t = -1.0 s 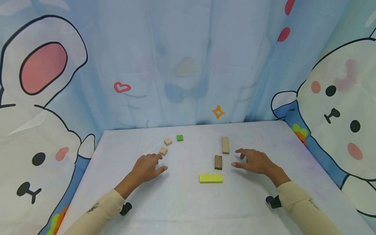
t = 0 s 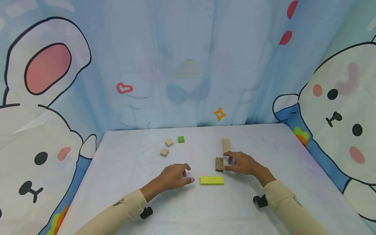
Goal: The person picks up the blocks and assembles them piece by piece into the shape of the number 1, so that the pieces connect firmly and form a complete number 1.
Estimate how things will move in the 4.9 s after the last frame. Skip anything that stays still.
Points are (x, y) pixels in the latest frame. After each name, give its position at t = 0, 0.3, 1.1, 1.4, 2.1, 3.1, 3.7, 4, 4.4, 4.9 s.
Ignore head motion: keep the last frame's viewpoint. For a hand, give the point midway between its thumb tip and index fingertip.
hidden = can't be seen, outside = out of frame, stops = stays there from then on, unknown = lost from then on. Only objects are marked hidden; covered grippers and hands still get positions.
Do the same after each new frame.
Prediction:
left hand: (202, 174) (207, 177) (212, 180) (213, 180) (213, 180) (213, 179) (212, 179) (210, 179) (209, 178) (206, 179)

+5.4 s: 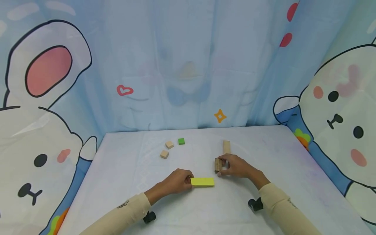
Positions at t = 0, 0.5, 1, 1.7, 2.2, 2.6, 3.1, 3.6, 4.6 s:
dark brown wooden block: (218, 165) (217, 164) (217, 164) (214, 164) (212, 164) (208, 166) (205, 168) (201, 170) (198, 170)
right hand: (227, 165) (226, 164) (225, 162) (223, 163) (221, 164) (217, 166) (214, 168) (211, 169) (208, 169)

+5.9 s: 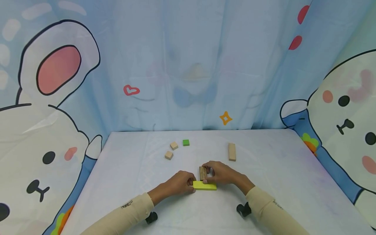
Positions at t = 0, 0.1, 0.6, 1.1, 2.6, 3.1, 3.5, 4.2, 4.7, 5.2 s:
right hand: (213, 173) (212, 173) (213, 173) (212, 174) (213, 172) (221, 166) (227, 161) (241, 155) (244, 154) (243, 153)

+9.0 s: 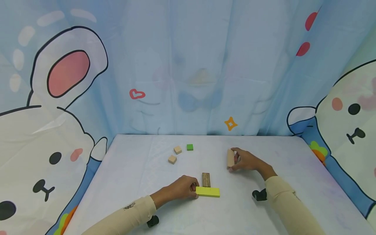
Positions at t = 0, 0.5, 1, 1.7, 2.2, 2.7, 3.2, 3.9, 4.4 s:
long light wooden block: (231, 159) (226, 159) (222, 160) (216, 161) (211, 161) (209, 162) (208, 162) stops
right hand: (239, 158) (235, 158) (230, 159) (224, 160) (219, 160) (218, 160) (216, 160) stops

